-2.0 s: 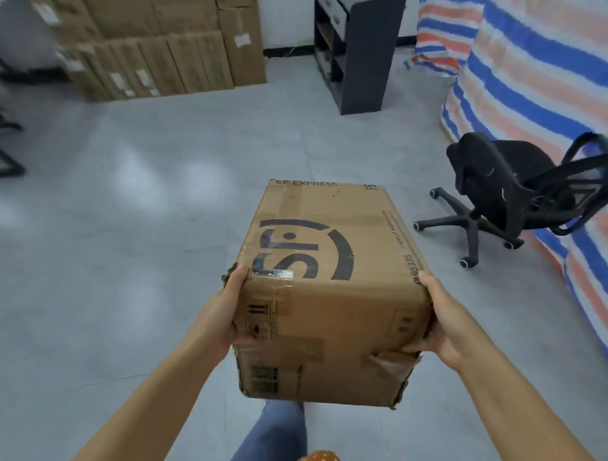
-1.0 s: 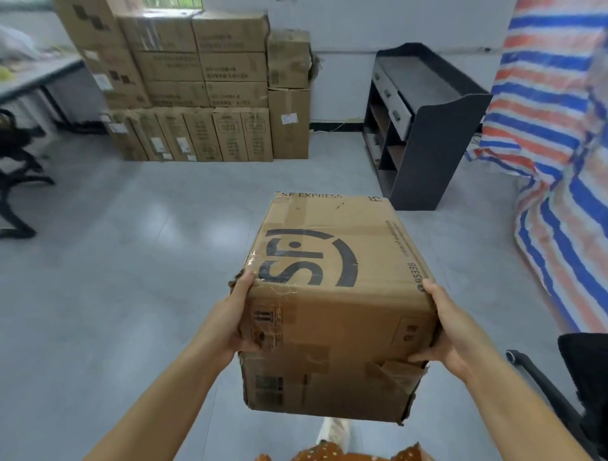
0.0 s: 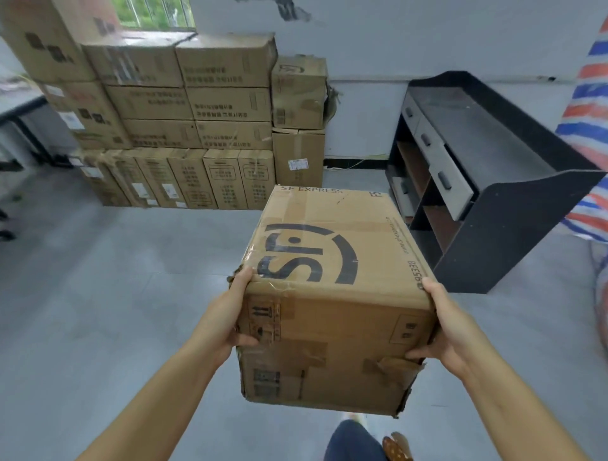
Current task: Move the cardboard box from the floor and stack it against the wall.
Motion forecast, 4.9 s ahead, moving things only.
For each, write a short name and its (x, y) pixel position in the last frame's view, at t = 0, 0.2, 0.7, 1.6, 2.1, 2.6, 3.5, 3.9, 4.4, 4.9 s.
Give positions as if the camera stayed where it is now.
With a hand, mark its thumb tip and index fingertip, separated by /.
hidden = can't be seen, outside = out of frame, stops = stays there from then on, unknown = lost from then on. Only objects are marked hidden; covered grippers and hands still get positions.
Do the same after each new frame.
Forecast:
SF Express cardboard box: (333, 295) (339, 238) (342, 127) (312, 3) (297, 16) (298, 18) (296, 17) (296, 17) hidden hidden
left hand: (253, 263)/(267, 280) (277, 207)/(285, 224) (295, 114)/(303, 127) outside/(284, 3) outside/(271, 7) outside/(272, 6) (282, 45)/(286, 43) (281, 86)/(288, 81) (282, 101)/(290, 98) (237, 152)/(238, 152)
right hand: (423, 279)/(415, 285) (411, 219)/(404, 226) (390, 111)/(384, 116) outside (325, 1)/outside outside/(326, 3) (330, 55)/(333, 54) (313, 111)/(319, 107) (282, 126)/(292, 122) (164, 182)/(168, 183)

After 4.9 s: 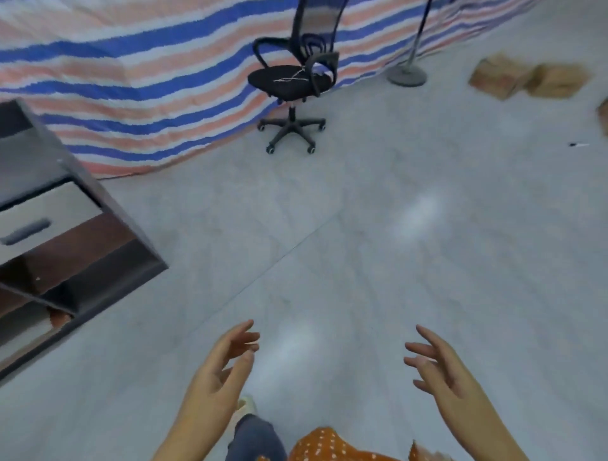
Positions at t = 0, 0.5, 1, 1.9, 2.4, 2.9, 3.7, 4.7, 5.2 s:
liquor carton with red calligraphy: (603, 116) (603, 116) (603, 116) (603, 116) (603, 116) (603, 116) (603, 116) (603, 116) outside
left hand: (245, 356)/(255, 329) (358, 232)/(371, 218) (439, 151)/(454, 144) (572, 85)/(584, 78) (593, 62)/(605, 57) outside outside outside outside
right hand: (416, 358)/(412, 328) (478, 290)/(487, 268) (536, 221)/(547, 210) outside outside outside outside outside outside

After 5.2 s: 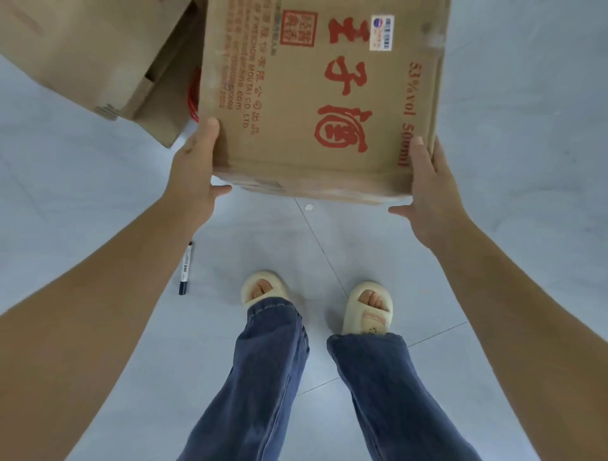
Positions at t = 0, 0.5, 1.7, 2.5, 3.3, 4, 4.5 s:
liquor carton with red calligraphy: (321, 95) (267, 122) hidden hidden hidden hidden hidden

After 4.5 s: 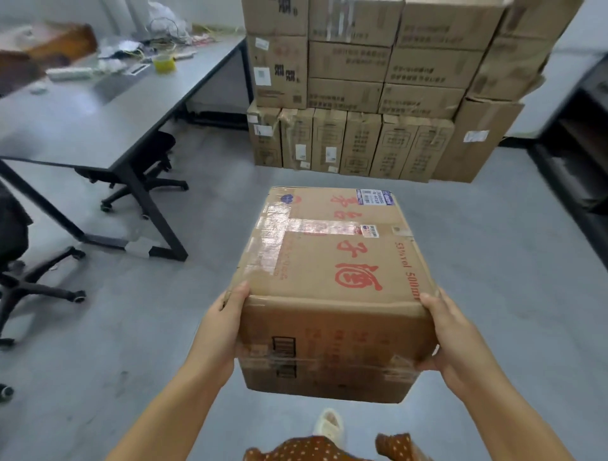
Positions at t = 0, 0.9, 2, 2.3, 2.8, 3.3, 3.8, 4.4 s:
liquor carton with red calligraphy: (335, 293) (361, 36) outside outside outside outside outside outside
left hand: (244, 280)/(261, 285) (309, 35)/(315, 39) outside outside outside outside outside (351, 2)/(356, 0)
right hand: (425, 291)/(411, 278) (413, 39)/(412, 30) outside outside outside outside outside (376, 23)/(379, 18)

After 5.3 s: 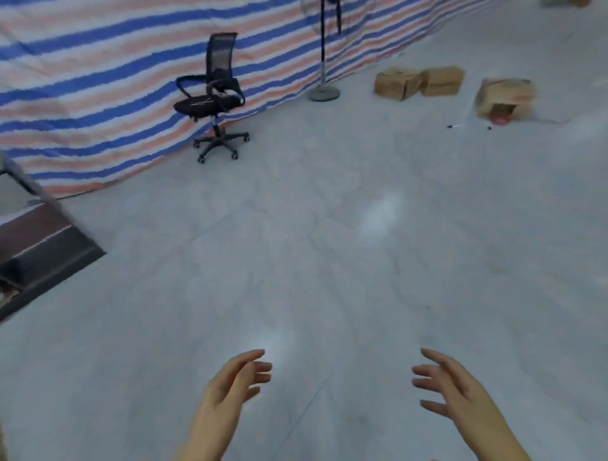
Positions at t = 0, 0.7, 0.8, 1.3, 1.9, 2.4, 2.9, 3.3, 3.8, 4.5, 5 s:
left hand: (249, 367)/(266, 360) (296, 177)/(306, 176) (304, 165)/(314, 164) (347, 116)/(355, 115) (361, 78)/(367, 76) (383, 52)/(387, 48) (412, 34)/(415, 32) (416, 25)/(419, 23) (428, 14)/(431, 12) (423, 6)/(424, 7) (414, 9)/(414, 10)
right hand: (427, 370)/(416, 356) (407, 196)/(402, 190) (409, 190)/(404, 184) (439, 129)/(435, 124) (433, 80)/(428, 81) (442, 63)/(440, 64) (471, 31)/(468, 28) (470, 25)/(469, 25) (474, 17)/(472, 18) (461, 5)/(458, 6) (447, 7)/(445, 9)

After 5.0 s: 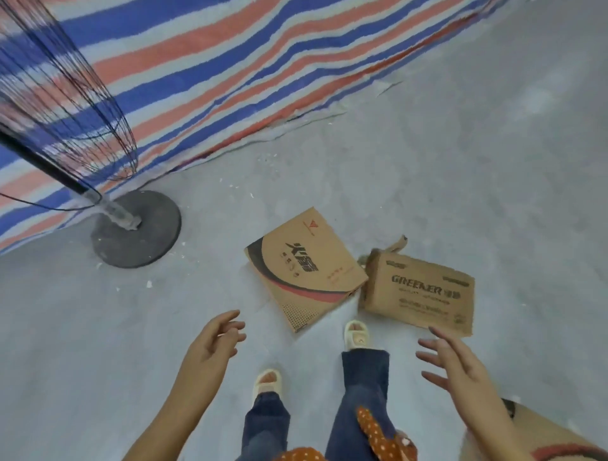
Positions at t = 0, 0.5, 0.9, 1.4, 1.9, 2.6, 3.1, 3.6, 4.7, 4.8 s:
Micro-ATX cardboard box with red and black swoosh: (306, 268) (306, 268) (301, 267) (303, 259) (292, 259) (243, 434) outside outside hidden hidden
left hand: (232, 322)/(241, 309) (296, 292)/(297, 291) (287, 310)/(292, 314) (269, 294)/(276, 295) (241, 311)/(247, 307) outside outside unknown
right hand: (436, 336)/(426, 325) (379, 252)/(382, 263) (351, 265)/(356, 264) (347, 240)/(342, 240) (344, 213)/(339, 213) (253, 317)/(247, 340) outside outside unknown

